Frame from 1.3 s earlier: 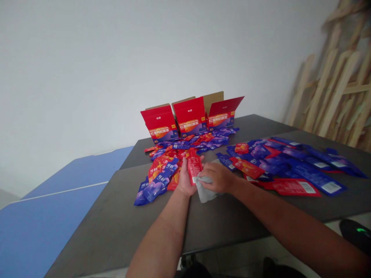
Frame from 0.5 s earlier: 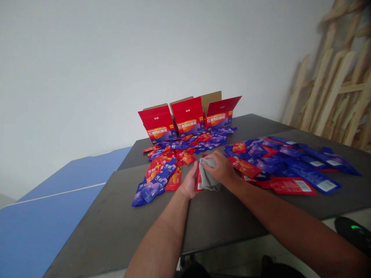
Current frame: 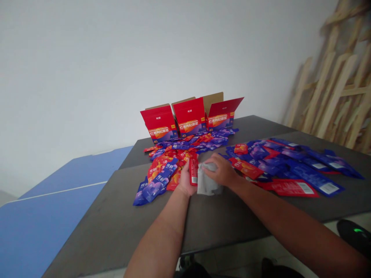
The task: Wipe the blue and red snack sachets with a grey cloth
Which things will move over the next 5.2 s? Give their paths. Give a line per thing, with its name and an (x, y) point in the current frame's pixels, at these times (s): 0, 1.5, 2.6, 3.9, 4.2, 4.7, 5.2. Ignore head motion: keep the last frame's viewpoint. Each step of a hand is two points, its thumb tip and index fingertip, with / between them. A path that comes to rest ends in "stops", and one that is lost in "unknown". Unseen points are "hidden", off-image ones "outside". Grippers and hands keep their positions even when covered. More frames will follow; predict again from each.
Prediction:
red snack sachet: hidden (198, 167) (248, 170) (248, 167) stops
red snack sachet: hidden hidden hidden (191, 149) (196, 169) (187, 165) (194, 163)
right hand: (204, 168)/(205, 164) (203, 178)/(199, 161) (248, 163)/(243, 159) (195, 156)/(195, 157) (202, 172)/(199, 168) (204, 169)/(204, 165) (201, 179)/(198, 175)

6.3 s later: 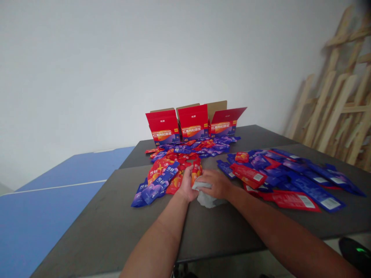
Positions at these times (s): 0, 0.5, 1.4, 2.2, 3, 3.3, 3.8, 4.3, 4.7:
grey cloth: (208, 195) (214, 176) (206, 185) (214, 175) (215, 179) (217, 176) (206, 196) (214, 181) (211, 180)
red snack sachet: (196, 171) (201, 180) (203, 168) (192, 169) (203, 179) (203, 179) (197, 170) (202, 185) (195, 174)
left hand: (194, 166)/(204, 170) (202, 168)/(209, 173) (202, 167)/(210, 173) (193, 164)/(194, 163) (207, 172)/(211, 170) (202, 169)/(210, 171) (195, 165)/(211, 172) (205, 170)/(214, 177) (192, 163)/(202, 171)
right hand: (200, 186)/(197, 180) (210, 165)/(210, 163) (201, 174)/(201, 170) (213, 160)/(215, 159) (211, 164)/(213, 163) (217, 158)/(218, 160) (198, 185)/(197, 182) (212, 162)/(212, 164) (210, 165)/(211, 165)

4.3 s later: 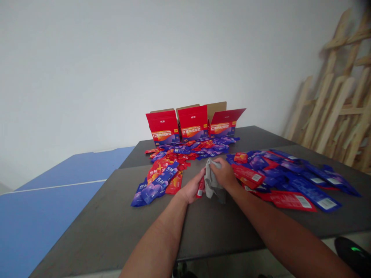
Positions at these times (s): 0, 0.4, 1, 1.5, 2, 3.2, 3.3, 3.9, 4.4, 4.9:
grey cloth: (213, 181) (210, 180) (204, 189) (209, 181) (207, 184) (215, 183) stops
red snack sachet: (201, 185) (195, 175) (198, 182) (201, 188) (191, 174) hidden hidden hidden hidden hidden
blue snack sachet: hidden hidden hidden hidden hidden hidden hidden hidden (237, 135) (216, 157)
left hand: (204, 170)/(213, 178) (191, 164)/(202, 171) (203, 168)/(214, 176) (204, 169)/(212, 180) (186, 166)/(191, 164) (203, 170)/(204, 166) (204, 170)/(205, 166) (205, 174)/(207, 169) (205, 172)/(206, 168) (203, 169)/(203, 165)
right hand: (211, 163)/(212, 164) (209, 166)/(210, 165) (201, 174)/(201, 173) (209, 165)/(208, 164) (204, 172)/(204, 166) (240, 151)/(244, 150) (238, 150)/(243, 150) unknown

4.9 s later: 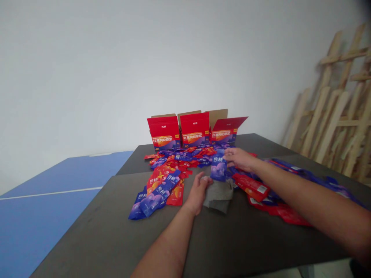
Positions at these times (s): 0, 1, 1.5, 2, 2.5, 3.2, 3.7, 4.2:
grey cloth: (219, 195) (219, 195) (219, 195) (219, 195) (219, 195) (219, 195) (219, 195) (213, 202)
blue snack sachet: (219, 166) (212, 187) (212, 189) (212, 188) (215, 191) (208, 184) (200, 179) (189, 178)
blue snack sachet: hidden hidden (224, 150) (213, 157) (199, 166) (194, 175) stops
left hand: (207, 178)/(206, 174) (215, 184)/(214, 179) (215, 185)/(214, 180) (216, 185)/(215, 179) (221, 190)/(220, 183) (211, 181)/(211, 175) (197, 172)/(203, 170) (181, 170)/(192, 169)

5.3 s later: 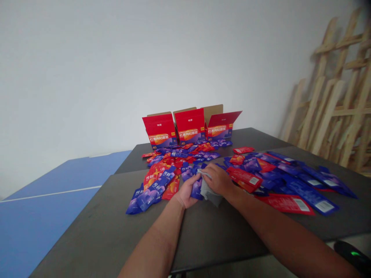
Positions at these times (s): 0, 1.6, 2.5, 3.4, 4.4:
grey cloth: (211, 192) (210, 184) (208, 187) (209, 199) (210, 192)
blue snack sachet: (198, 188) (197, 188) (198, 191) (193, 177) (194, 179)
left hand: (200, 176)/(204, 176) (197, 171)/(204, 177) (204, 174)/(209, 180) (191, 168)/(197, 167) (194, 169)/(203, 173)
right hand: (204, 175)/(200, 173) (210, 164)/(210, 165) (207, 166)/(207, 167) (201, 184)/(201, 185) (204, 178)/(203, 177)

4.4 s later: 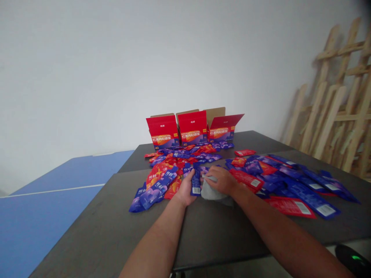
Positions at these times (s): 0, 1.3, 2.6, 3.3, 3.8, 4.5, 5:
grey cloth: (213, 192) (204, 205) (208, 200) stops
blue snack sachet: (191, 172) (191, 172) (191, 172) (191, 172) (189, 174) (193, 177) (196, 179)
left hand: (196, 170)/(205, 174) (195, 168)/(208, 175) (194, 169)/(203, 168) (203, 173)/(211, 173) (216, 187)/(219, 182) (215, 186)/(218, 182) (192, 169)/(198, 170)
right hand: (205, 178)/(205, 178) (196, 191)/(197, 191) (207, 183)/(197, 174) unknown

